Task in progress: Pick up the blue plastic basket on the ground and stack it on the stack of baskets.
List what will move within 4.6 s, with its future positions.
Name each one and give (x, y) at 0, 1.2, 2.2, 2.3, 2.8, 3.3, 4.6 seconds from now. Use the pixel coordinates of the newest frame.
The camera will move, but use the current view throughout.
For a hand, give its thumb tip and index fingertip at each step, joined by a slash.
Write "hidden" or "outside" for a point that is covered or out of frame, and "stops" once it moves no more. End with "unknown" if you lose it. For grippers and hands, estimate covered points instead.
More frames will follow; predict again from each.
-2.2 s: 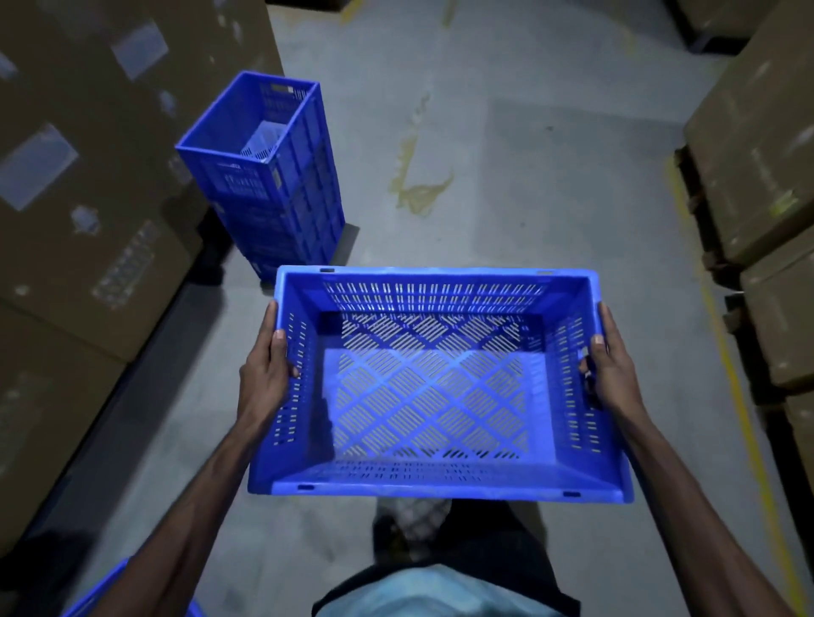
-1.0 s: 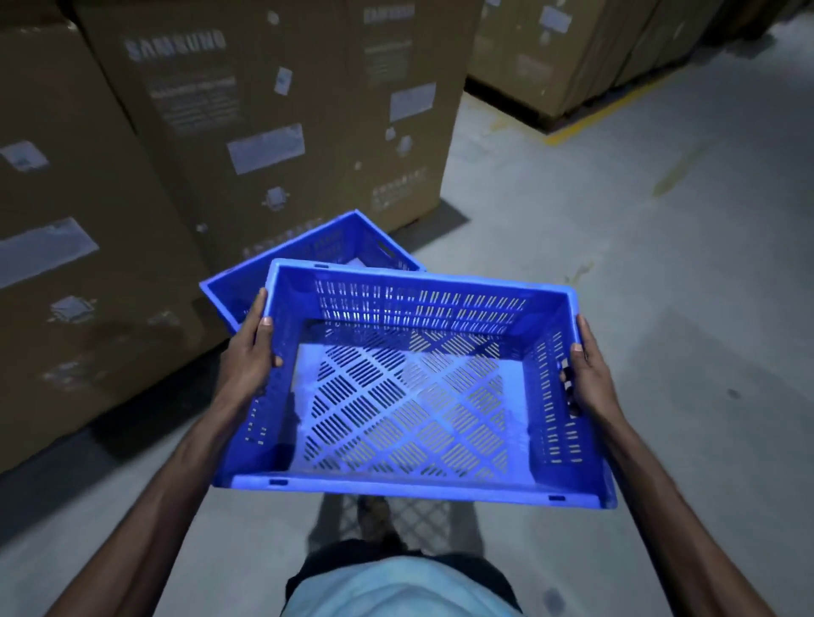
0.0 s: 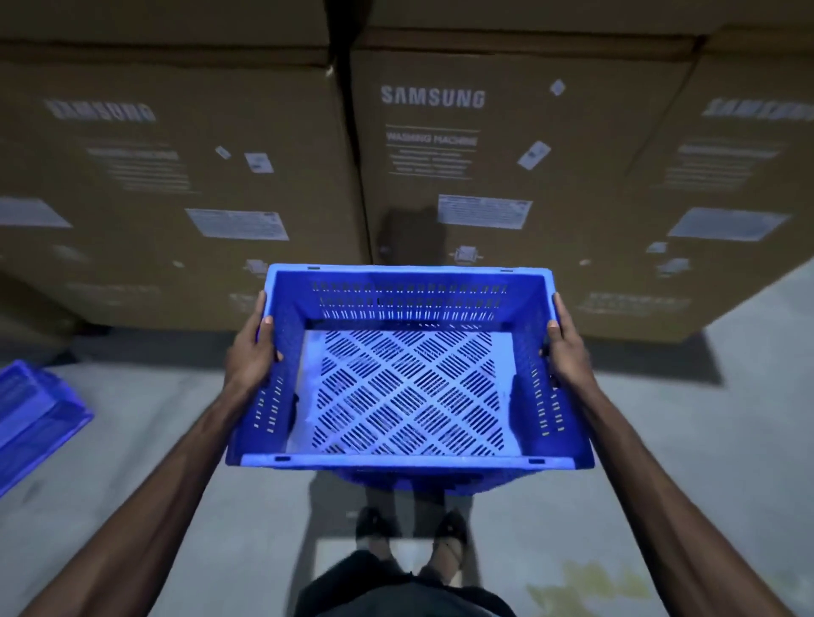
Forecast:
blue plastic basket: (411, 369) (420, 359) (409, 329) (415, 335) (420, 339) (426, 345) (434, 343)
left hand: (268, 318)/(261, 293) (313, 319)/(319, 312) (385, 433)/(376, 410) (385, 442)/(379, 420) (378, 428)/(355, 421) (381, 433)/(359, 425) (390, 433)/(365, 426)
right hand: (551, 322)/(555, 293) (513, 316)/(532, 301) (430, 442)/(463, 423) (432, 451)/(467, 438) (428, 445)/(468, 433) (444, 447)/(461, 430) (447, 452)/(471, 440)

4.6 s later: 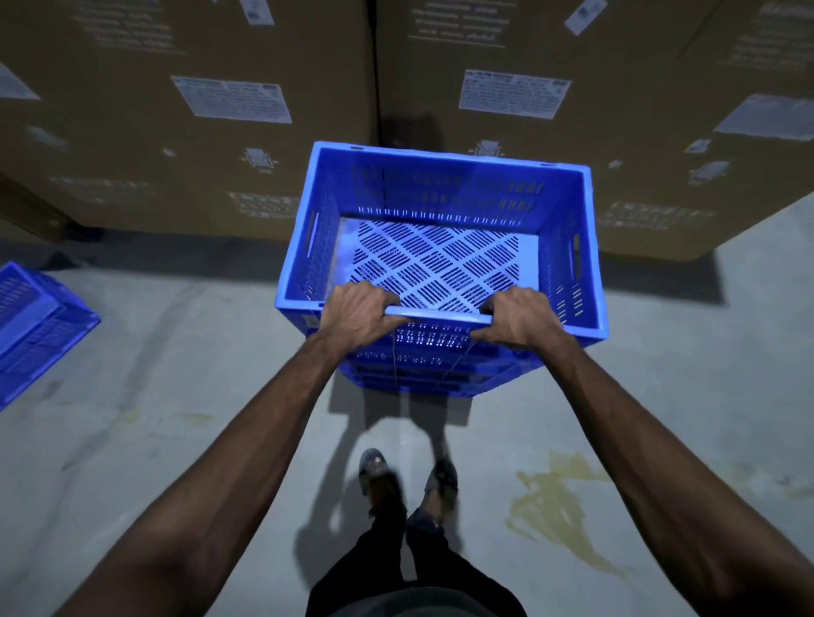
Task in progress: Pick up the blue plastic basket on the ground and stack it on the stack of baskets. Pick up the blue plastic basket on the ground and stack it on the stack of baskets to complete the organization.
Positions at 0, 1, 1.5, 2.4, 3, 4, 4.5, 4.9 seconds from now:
left hand: (412, 316)/(385, 311) (424, 343)/(399, 309) (329, 433)/(313, 404) outside outside outside outside outside
right hand: (468, 336)/(492, 326) (463, 341)/(470, 297) (344, 428)/(343, 403) outside outside outside outside outside

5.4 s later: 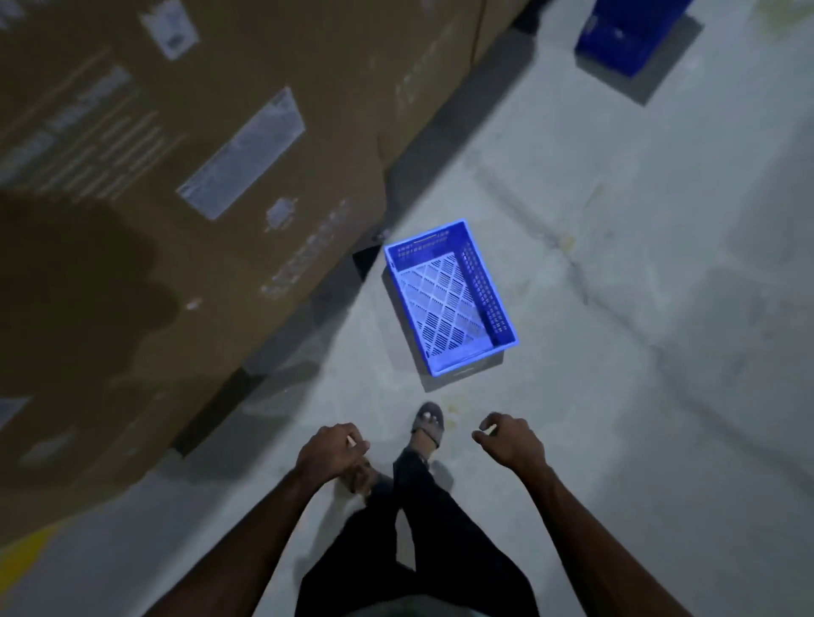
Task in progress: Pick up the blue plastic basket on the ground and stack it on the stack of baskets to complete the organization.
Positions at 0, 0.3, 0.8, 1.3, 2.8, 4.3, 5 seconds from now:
blue plastic basket: (449, 299) (449, 299) (449, 299) (452, 294) (467, 339) (479, 354) (556, 374)
left hand: (370, 443)/(362, 449) (422, 362)/(414, 368) (420, 319)/(426, 304) (411, 316)/(414, 312) (433, 286)/(420, 281) (415, 268)/(422, 248) (489, 209)/(502, 181)
right hand: (473, 435)/(481, 432) (482, 391)/(486, 394) (428, 347)/(437, 347) (418, 342)/(425, 334) (537, 360)/(528, 365) (594, 388)/(614, 375) (785, 477)/outside

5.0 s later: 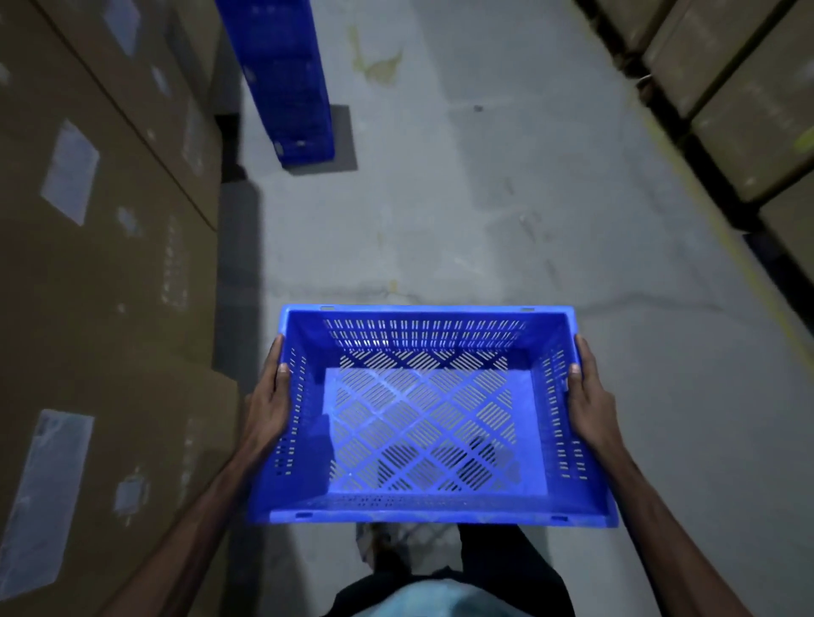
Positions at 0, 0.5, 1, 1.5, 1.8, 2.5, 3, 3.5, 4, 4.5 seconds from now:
blue plastic basket: (431, 416) (530, 288) (539, 172) (531, 49) outside outside outside outside outside outside
left hand: (284, 366)/(280, 337) (418, 224)/(407, 203) (446, 113)/(446, 93) (445, 2)/outside outside outside outside outside outside outside
right hand: (571, 364)/(576, 336) (671, 245)/(676, 219) (649, 126)/(652, 107) outside outside outside outside outside outside outside

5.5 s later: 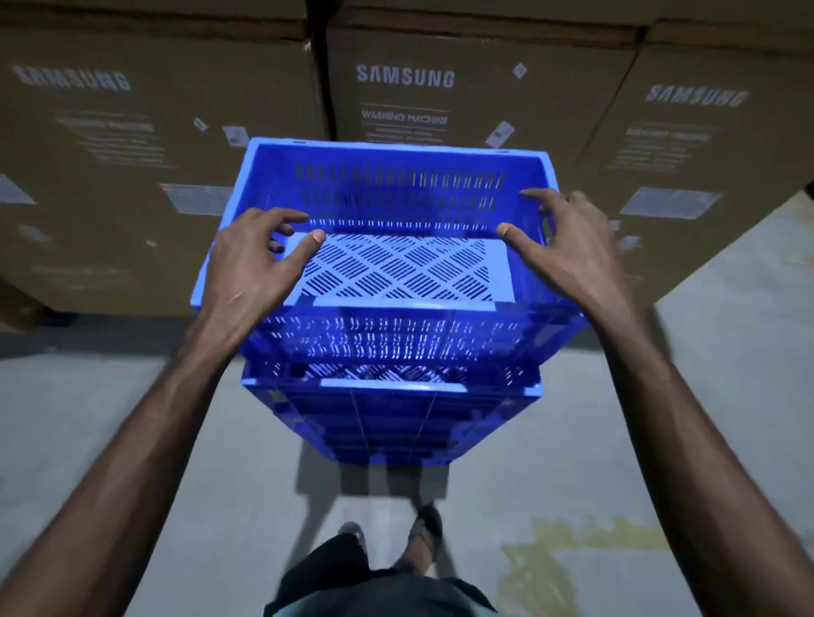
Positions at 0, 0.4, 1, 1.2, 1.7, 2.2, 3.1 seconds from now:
blue plastic basket: (396, 244) (396, 244) (390, 256) (379, 257) (392, 240) (396, 260) (400, 264)
left hand: (317, 229)/(306, 214) (310, 283)/(298, 257) (319, 341)/(275, 318) (305, 342)/(264, 318) (323, 303)/(270, 281) (327, 339)/(282, 326) (330, 344)/(281, 332)
right hand: (501, 224)/(525, 191) (449, 283)/(474, 249) (422, 321)/(490, 330) (409, 326)/(475, 335) (423, 286)/(486, 295) (431, 325)/(480, 331) (432, 328)/(483, 337)

